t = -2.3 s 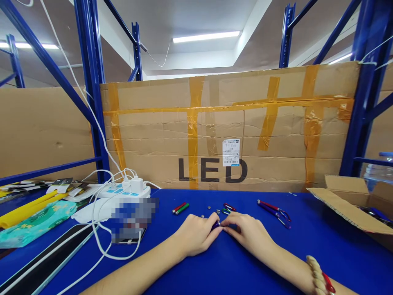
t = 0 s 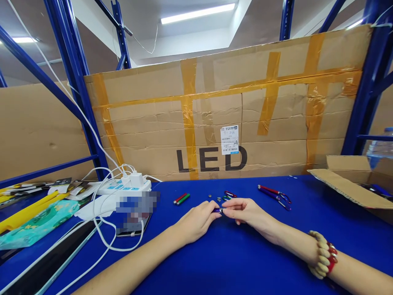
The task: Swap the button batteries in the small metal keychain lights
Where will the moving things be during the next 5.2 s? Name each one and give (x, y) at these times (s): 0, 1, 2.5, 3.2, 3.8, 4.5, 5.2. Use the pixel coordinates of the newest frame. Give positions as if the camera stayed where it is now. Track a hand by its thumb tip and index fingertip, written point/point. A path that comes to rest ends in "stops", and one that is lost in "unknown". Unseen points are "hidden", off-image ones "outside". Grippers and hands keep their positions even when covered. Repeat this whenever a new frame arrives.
purple metal keychain light body: (216, 211) (218, 213) (220, 218) (217, 213) (220, 222) (220, 221) (216, 211)
small silver end cap: (221, 211) (222, 213) (224, 219) (222, 213) (225, 223) (225, 221) (222, 211)
left hand: (219, 213)/(219, 216) (220, 216)/(225, 215) (221, 220)/(223, 224) (221, 215)/(224, 218) (221, 225)/(224, 227) (223, 222)/(227, 229) (218, 212)/(224, 210)
right hand: (222, 211)/(219, 207) (221, 214)/(231, 223) (224, 216)/(227, 222) (222, 212)/(224, 215) (223, 224)/(227, 227) (219, 220)/(229, 233) (224, 211)/(224, 209)

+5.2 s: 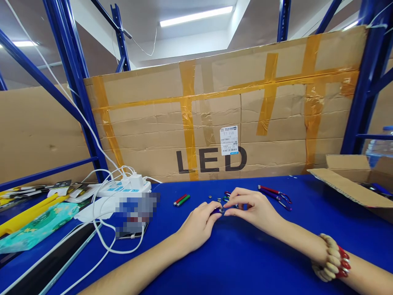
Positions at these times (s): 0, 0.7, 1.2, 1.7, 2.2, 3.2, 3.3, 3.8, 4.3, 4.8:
purple metal keychain light body: (217, 211) (218, 218) (217, 212) (202, 200) (202, 201) (201, 202) (201, 202) (203, 204) stops
small silver end cap: (222, 211) (224, 218) (223, 211) (235, 211) hidden hidden hidden hidden hidden hidden
left hand: (219, 213)/(224, 211) (220, 219)/(219, 224) (221, 217)/(221, 217) (207, 198)/(207, 199) (208, 197)/(209, 199) (208, 197)/(209, 201) (208, 197)/(209, 201) (209, 199)/(210, 202) stops
right hand: (225, 212)/(224, 209) (223, 216)/(230, 225) (220, 209)/(225, 216) (235, 205)/(235, 209) (225, 223)/(216, 197) (224, 213)/(216, 204) stops

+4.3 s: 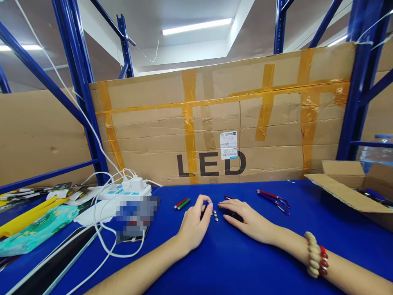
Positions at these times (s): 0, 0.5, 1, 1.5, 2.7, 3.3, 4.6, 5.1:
purple metal keychain light body: (204, 207) (205, 208) (206, 208) (205, 208) (206, 209) (207, 210) (210, 209) (215, 212)
left hand: (212, 204)/(212, 207) (212, 204)/(213, 207) (213, 204)/(213, 208) (213, 204)/(213, 209) (214, 206)/(215, 210) (214, 206)/(215, 210) (215, 207)/(217, 208) (218, 212)/(220, 216)

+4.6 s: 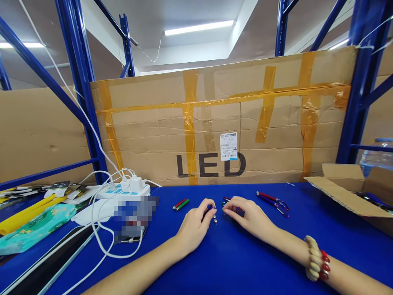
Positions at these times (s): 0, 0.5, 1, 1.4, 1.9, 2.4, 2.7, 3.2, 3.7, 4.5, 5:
purple metal keychain light body: (209, 210) (214, 213) (219, 222) (218, 220) (217, 217) (218, 222) (218, 225) (216, 222) stops
small silver end cap: (223, 210) (220, 212) (224, 222) (224, 220) (222, 217) (224, 223) (224, 227) (222, 223) (222, 221) hidden hidden
left hand: (214, 209)/(216, 209) (217, 213)/(219, 217) (224, 225)/(224, 228) (223, 223)/(228, 221) (219, 218)/(225, 217) (222, 224)/(226, 225) (221, 228)/(224, 231) (221, 225)/(222, 228) (223, 225)/(224, 226) (220, 228)/(222, 232) (219, 225)/(225, 228)
right hand: (226, 209)/(224, 213) (221, 211)/(219, 214) (222, 223)/(226, 228) (221, 221)/(228, 230) (224, 217)/(224, 217) (224, 220)/(226, 224) (228, 224)/(225, 231) (221, 221)/(227, 227) (219, 222)/(228, 229) (226, 222)/(231, 235) (217, 217)/(230, 235)

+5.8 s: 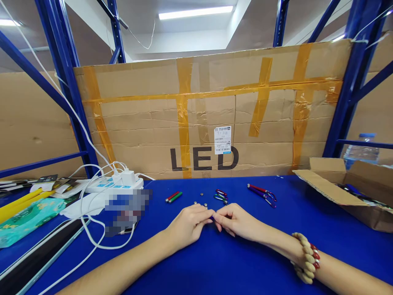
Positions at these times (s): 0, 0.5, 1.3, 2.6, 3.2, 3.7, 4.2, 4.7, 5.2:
purple metal keychain light body: (211, 217) (210, 210) (189, 196) (209, 211) (211, 212) (208, 205) (209, 204) (211, 210) (210, 214)
small silver end cap: (214, 209) (214, 207) (225, 204) (214, 209) (215, 212) (212, 205) (213, 203) (215, 209) (216, 214)
left hand: (211, 218)/(217, 225) (211, 211)/(216, 213) (195, 192)/(197, 191) (212, 214)/(218, 214) (212, 215)/(218, 213) (209, 207)/(216, 206) (210, 205)/(218, 205) (213, 212)/(219, 213) (214, 217)/(218, 219)
right hand: (210, 215)/(219, 234) (212, 200)/(221, 219) (227, 199)/(226, 200) (214, 211)/(214, 212) (214, 214)/(217, 214) (215, 201)/(216, 201) (224, 201)/(214, 201) (222, 204)/(218, 209) (221, 209)/(218, 214)

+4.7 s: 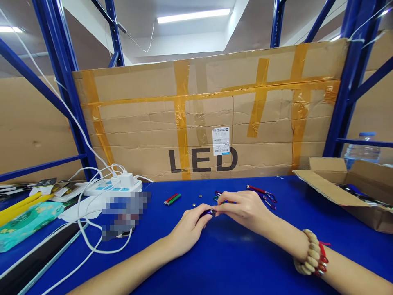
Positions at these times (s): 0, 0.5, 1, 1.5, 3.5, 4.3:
purple metal keychain light body: (208, 212) (208, 217) (208, 221) (209, 222) hidden (196, 208)
small silver end cap: (212, 211) (213, 216) (214, 221) (214, 222) hidden (198, 200)
purple carabiner clip: (219, 193) (219, 193) (219, 193) (219, 193) (207, 204) (209, 214)
left hand: (211, 214)/(217, 216) (211, 219)/(215, 221) (210, 223)/(213, 224) (211, 224)/(212, 230) unknown
right hand: (220, 206)/(215, 211) (219, 211)/(216, 216) (214, 219)/(216, 223) (212, 222)/(217, 229) (216, 204)/(214, 205) (209, 217)/(207, 217)

